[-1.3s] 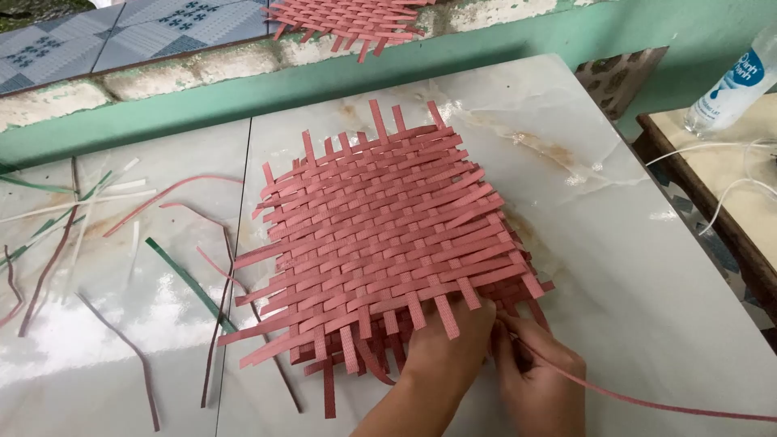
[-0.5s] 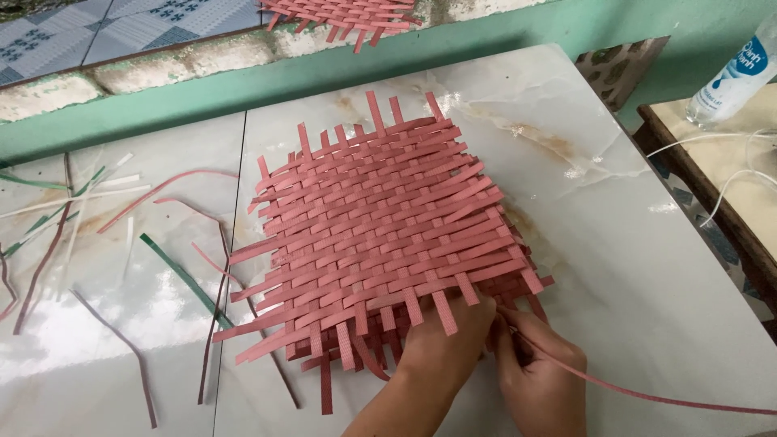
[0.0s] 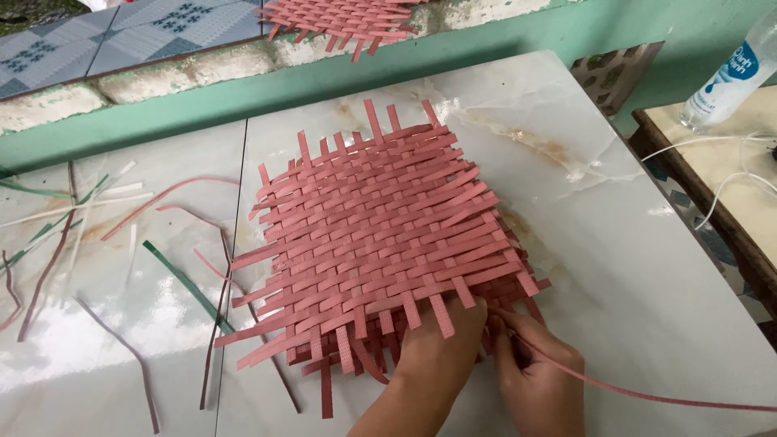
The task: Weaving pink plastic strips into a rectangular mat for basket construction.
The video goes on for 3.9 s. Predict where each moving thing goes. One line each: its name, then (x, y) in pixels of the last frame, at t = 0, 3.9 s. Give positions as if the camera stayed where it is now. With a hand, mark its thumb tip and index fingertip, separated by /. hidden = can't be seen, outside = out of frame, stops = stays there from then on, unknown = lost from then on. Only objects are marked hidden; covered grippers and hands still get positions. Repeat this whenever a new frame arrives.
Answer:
long pink plastic strip: (605, 387) (540, 407)
right hand: (498, 329)/(486, 315) (461, 332)/(460, 336)

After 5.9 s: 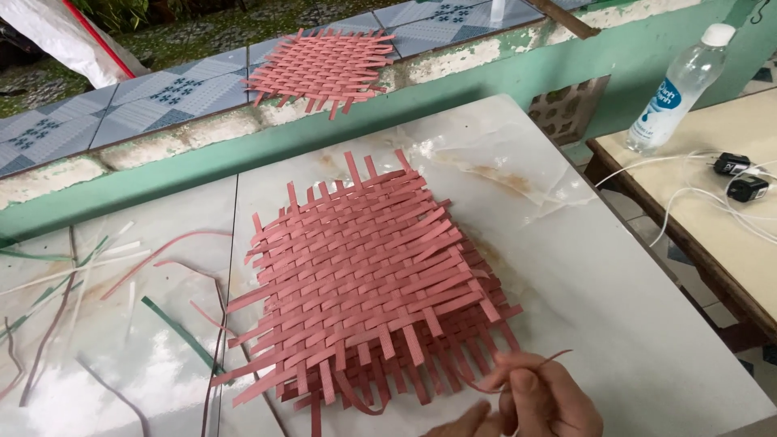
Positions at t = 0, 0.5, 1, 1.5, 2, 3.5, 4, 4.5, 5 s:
double-layer pink woven mat: (359, 282) (363, 271) (365, 265) (379, 236) (392, 230) (367, 247) stops
long pink plastic strip: (510, 380) (462, 385) (426, 389) (429, 294) (432, 178) hidden hidden hidden hidden
left hand: (537, 407)/(497, 382) (407, 357)/(373, 286) (379, 327)/(392, 284) (373, 259)/(396, 246) (373, 212)/(389, 203) (392, 291)/(400, 272) stops

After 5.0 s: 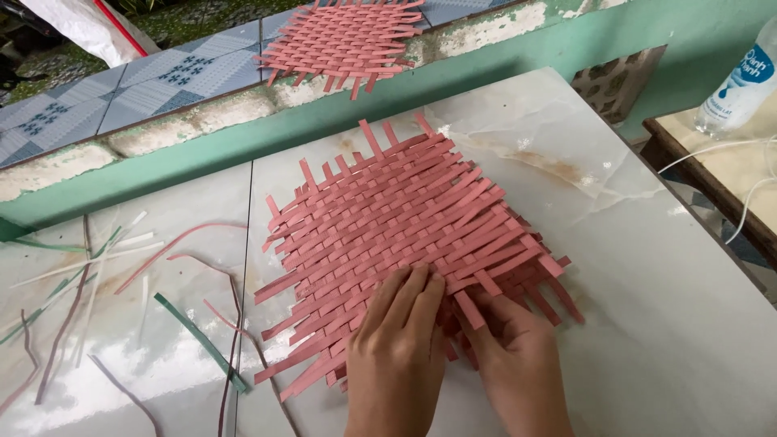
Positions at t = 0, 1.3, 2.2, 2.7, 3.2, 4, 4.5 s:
double-layer pink woven mat: (396, 246) (393, 252) (395, 252) (397, 258) (391, 269) (387, 267) (411, 233)
left hand: (426, 302)/(439, 279) outside/(406, 417) (414, 407)/(388, 379) (401, 422)/(372, 380) (416, 417)/(349, 361) (363, 400)/(342, 366) (290, 387)/(276, 333)
right hand: (456, 305)/(445, 297) (477, 353)/(483, 323) (511, 348)/(511, 318) (526, 385)/(501, 341) (582, 286)/(577, 277) (491, 267)/(484, 271) (513, 251)/(503, 258)

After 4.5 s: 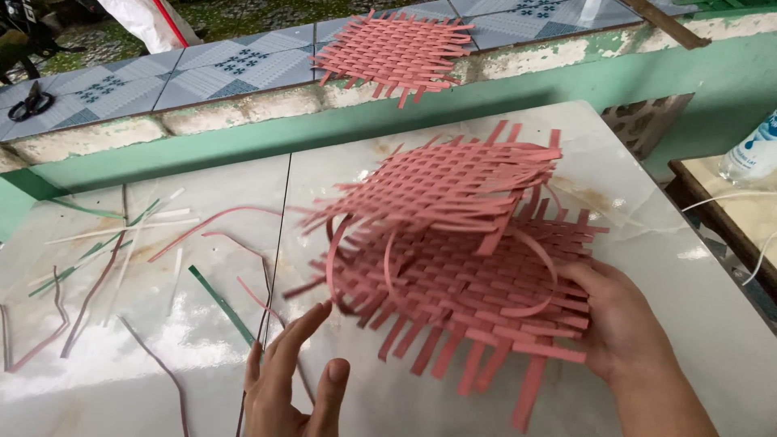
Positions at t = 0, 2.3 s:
double-layer pink woven mat: (449, 237) (465, 289)
left hand: (340, 359)/(326, 310) (385, 400)/(388, 398)

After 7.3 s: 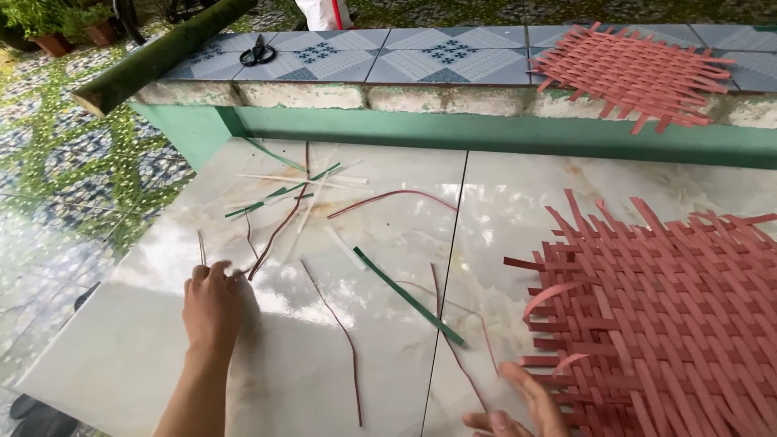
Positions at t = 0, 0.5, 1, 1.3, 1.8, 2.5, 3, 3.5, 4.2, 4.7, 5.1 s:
bent pink plastic strip: (243, 272) (349, 263) (539, 247) (747, 229) outside outside outside outside outside outside outside

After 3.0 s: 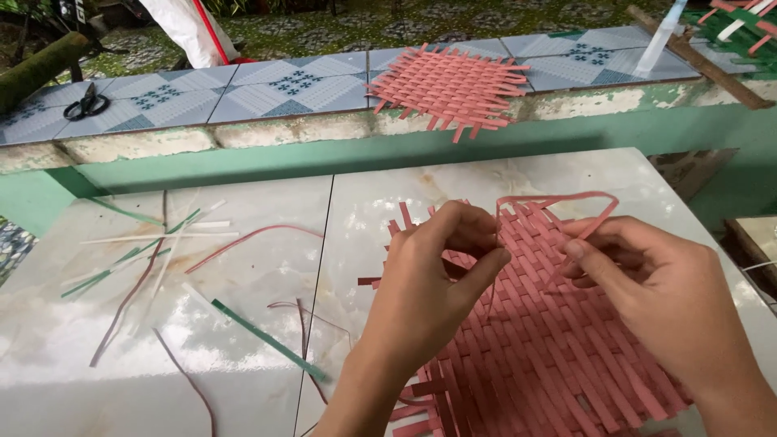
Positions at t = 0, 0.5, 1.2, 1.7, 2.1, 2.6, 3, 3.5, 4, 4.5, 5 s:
bent pink plastic strip: (571, 195) (570, 192) (603, 191) (708, 193) (729, 210) (718, 215) (648, 209) (634, 206) (601, 204) (579, 194) (564, 191)
left hand: (504, 256)/(494, 238) (499, 278)/(491, 267) (555, 275)/(557, 276) (427, 278)/(445, 267) (359, 368)/(371, 354) (368, 349)/(385, 358) (416, 313)/(435, 326) (420, 309)/(428, 306) (427, 319)/(425, 311) (432, 328)/(430, 325) (437, 330)/(444, 333)
right hand: (569, 248)/(559, 240) (568, 260)/(559, 254) (557, 306)/(544, 278) (582, 247)/(579, 241) (667, 210)/(675, 207) (621, 222)/(606, 223) (542, 264)/(531, 269) (525, 271)/(514, 270) (505, 282)/(510, 291) (507, 287)/(526, 312) (498, 297)/(509, 317)

